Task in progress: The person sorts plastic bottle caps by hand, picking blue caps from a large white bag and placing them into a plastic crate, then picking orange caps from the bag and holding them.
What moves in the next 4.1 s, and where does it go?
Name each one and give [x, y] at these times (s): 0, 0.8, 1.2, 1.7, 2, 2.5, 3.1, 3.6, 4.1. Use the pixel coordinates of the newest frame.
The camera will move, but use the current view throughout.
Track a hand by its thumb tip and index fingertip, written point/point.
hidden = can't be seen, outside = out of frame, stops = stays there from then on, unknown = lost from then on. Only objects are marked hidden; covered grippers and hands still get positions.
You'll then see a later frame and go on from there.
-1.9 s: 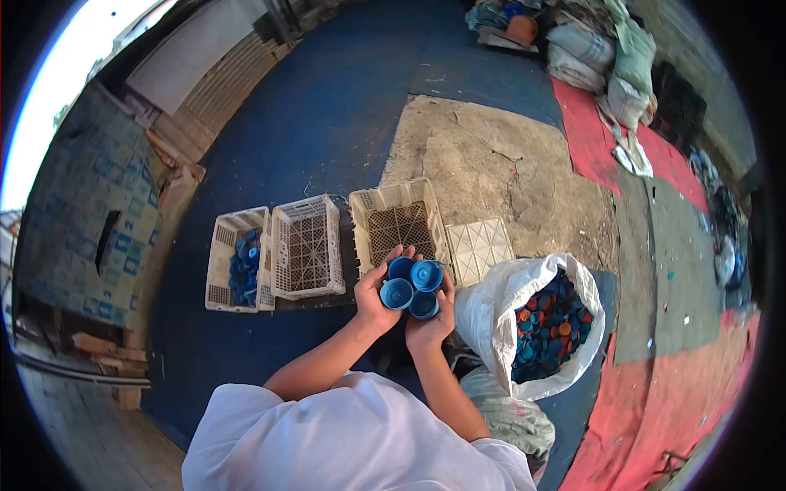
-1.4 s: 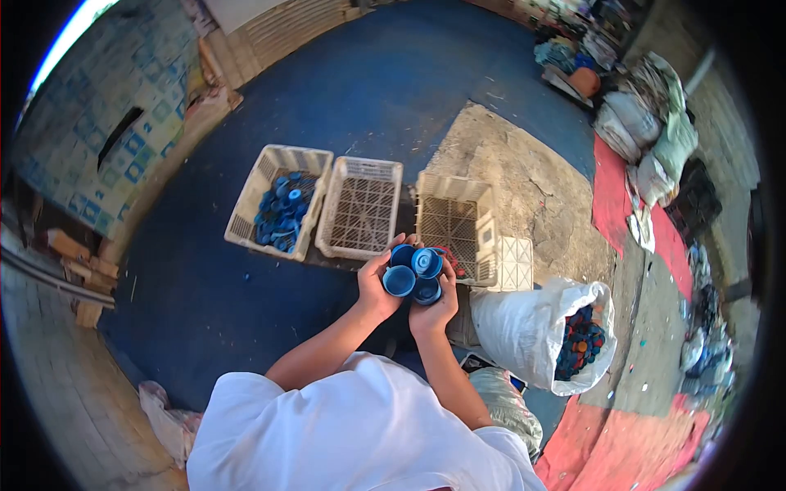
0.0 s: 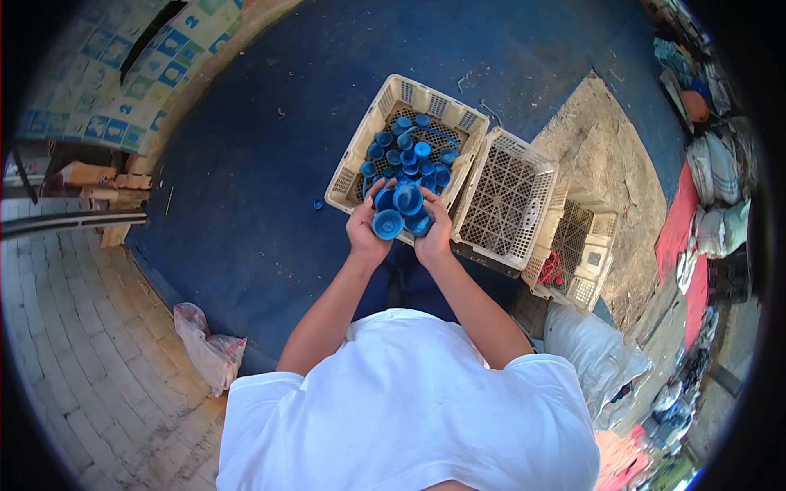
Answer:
bunch of blue bottle caps: [399, 211] [434, 126] [407, 135] hidden hidden hidden hidden hidden hidden
left hand: [367, 198]/[384, 180] [409, 120]/[418, 126] [386, 151]/[404, 157] [391, 159]/[407, 167] [415, 181]/[429, 191] [459, 251]/[465, 263] [540, 352]/[543, 359] [579, 375]/[579, 380] [604, 370]/[602, 375]
right hand: [426, 202]/[419, 188] [458, 140]/[449, 140] [429, 164]/[422, 165] [439, 200]/[430, 196] [444, 241]/[440, 236] [466, 318]/[464, 309] [512, 411]/[513, 406] [537, 425]/[538, 420] [568, 427]/[569, 423]

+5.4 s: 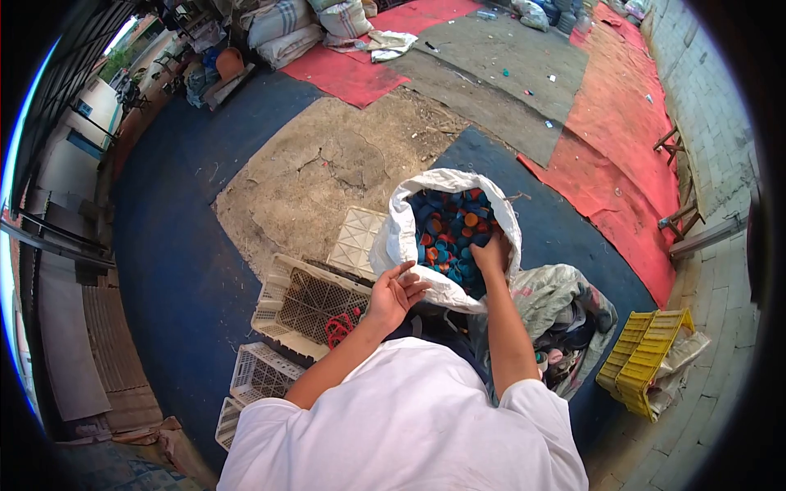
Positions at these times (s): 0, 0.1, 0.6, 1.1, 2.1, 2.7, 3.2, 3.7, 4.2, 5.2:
round blue bottle cap: [480, 241] [478, 241] [433, 249] [390, 264] [393, 262] [412, 261] [391, 265] [372, 267] [371, 259] [392, 257]
round blue bottle cap: hidden hidden hidden hidden [460, 231] [431, 252] [400, 245] [381, 248] [380, 240] [404, 241]
left hand: [395, 268]/[413, 262] [395, 265]/[415, 259] [405, 240]/[428, 234] [382, 244]/[393, 236] [383, 242]/[398, 236] [389, 236]/[414, 233] [378, 240]/[393, 230] [365, 244]/[375, 229] [363, 236]/[375, 222] [388, 233]/[403, 219]
right hand: [472, 246]/[491, 233] [469, 245]/[487, 235] [430, 266]/[444, 234] [445, 238]/[448, 231] [471, 232]/[468, 239] [447, 243]/[444, 258] [407, 250]/[413, 252] [437, 215]/[433, 198] [437, 217]/[432, 203] [471, 219]/[480, 217]

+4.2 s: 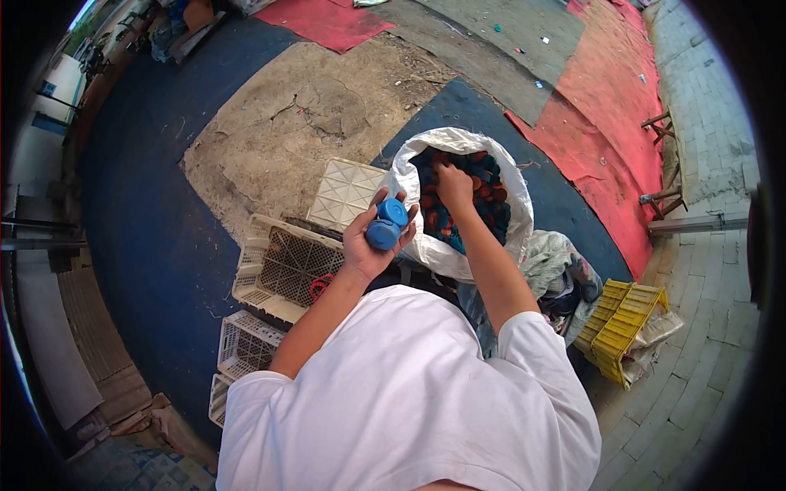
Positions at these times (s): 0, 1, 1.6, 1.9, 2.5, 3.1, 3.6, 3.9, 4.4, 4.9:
round blue bottle cap: [382, 234] [406, 232] [444, 231] [437, 224] [440, 223] [437, 224] [438, 223] [440, 225] [444, 223] [448, 221]
round blue bottle cap: [392, 212] [420, 214] [456, 218] [448, 213] [450, 210] [449, 205] [451, 207] [454, 209] [450, 198] hidden
blue cap with strap: hidden [481, 182] [493, 190] [521, 183] [494, 185] [475, 207] [491, 206] [511, 205] [448, 222] [451, 232]
left hand: [374, 208]/[385, 190] [403, 205]/[418, 188] [450, 202]/[464, 197] [438, 196]/[454, 192] [429, 185]/[455, 187] [434, 192]/[444, 185] [437, 190]/[446, 184] [440, 192]/[450, 188] [434, 186]/[444, 189] [443, 189]/[454, 191]
right hand: [440, 179]/[435, 163] [486, 189]/[493, 186] [495, 203]/[504, 197] [523, 196]/[528, 192] [497, 201]/[498, 192] [455, 227]/[468, 209] [479, 220]/[486, 209] [504, 215]/[508, 205] [454, 224]/[459, 204] [463, 218]/[488, 190]

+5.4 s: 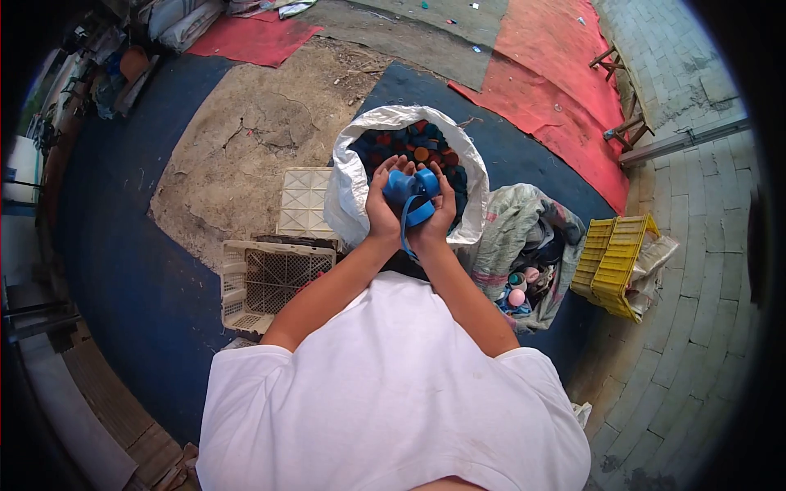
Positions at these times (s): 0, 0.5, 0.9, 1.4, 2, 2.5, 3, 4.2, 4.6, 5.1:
round blue bottle cap: [397, 190] [398, 203] [362, 235] [325, 331] [327, 463] [326, 490] [274, 476] hidden hidden hidden
blue cap with strap: [419, 209] [426, 221] [399, 247] [352, 325] [336, 455] [330, 486] [278, 471] hidden hidden hidden
left hand: [382, 170]/[397, 159] [383, 183]/[399, 169] [351, 224]/[353, 202] [308, 331]/[308, 317] [321, 471]/[313, 463] outside [268, 481]/[267, 473] [288, 486]/[288, 477] outside/[284, 485] [288, 481]/[290, 476]
right hand: [448, 178]/[432, 163] [458, 187]/[431, 171] [417, 201]/[390, 191] [342, 290]/[328, 295] [311, 447]/[312, 452] [308, 479]/[311, 482] [262, 462]/[265, 469] [270, 464]/[273, 452] [287, 474]/[287, 468] [307, 466]/[305, 463]

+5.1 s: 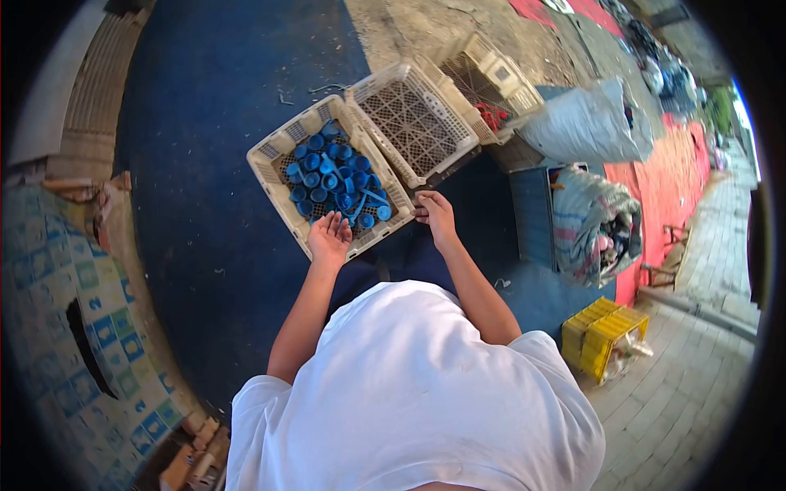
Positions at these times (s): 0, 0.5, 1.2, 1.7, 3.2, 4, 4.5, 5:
blue flip-top cap: hidden hidden hidden hidden [632, 117] [636, 123] [628, 103] [630, 101]
light blue bottle cap: hidden hidden hidden hidden hidden [648, 116] [648, 116] [623, 123]
left hand: [323, 217]/[332, 213] [437, 167]/[440, 166] [555, 134]/[558, 137] [601, 107]/[604, 113] [618, 88]/[623, 95] [639, 94]/[641, 100] [629, 94]/[630, 98] [632, 93]/[633, 99]
right hand: [422, 197]/[417, 194] [536, 192]/[532, 188] [595, 180]/[592, 177] [638, 141]/[635, 139] [630, 115]/[633, 118] [638, 126]/[638, 126] [646, 112]/[648, 105] [623, 120]/[625, 127]

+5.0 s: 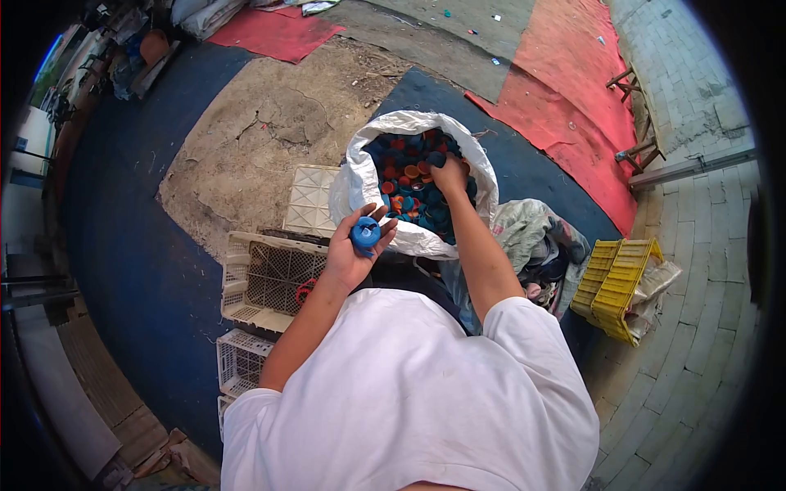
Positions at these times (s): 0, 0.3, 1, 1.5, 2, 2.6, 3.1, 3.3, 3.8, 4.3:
blue flip-top cap: [365, 232] [361, 230] [360, 223] [349, 226] [338, 240] [338, 235] hidden hidden hidden hidden
light blue bottle cap: [436, 160] [437, 160] [374, 216] [358, 218] [344, 232] [346, 226] [372, 221] [387, 214] [418, 210] [415, 203]
cluster of blue caps: hidden hidden hidden hidden hidden [392, 150] [432, 181] [440, 187] [436, 193] [452, 179]
left hand: [356, 212]/[373, 206] [350, 211]/[367, 202] [343, 197]/[366, 191] [338, 201]/[349, 196] [325, 219]/[334, 208] [326, 211]/[337, 202] [357, 204]/[369, 193] [374, 197]/[386, 187] [422, 187]/[432, 183] [413, 180]/[428, 178]
right hand: [429, 164]/[444, 159] [425, 167]/[446, 150] [372, 240]/[377, 199] [392, 183]/[394, 168] [367, 154]/[371, 137] [399, 162]/[400, 143] [442, 185]/[435, 180] [453, 189]/[438, 183] [446, 188]/[435, 193] [456, 176]/[449, 183]

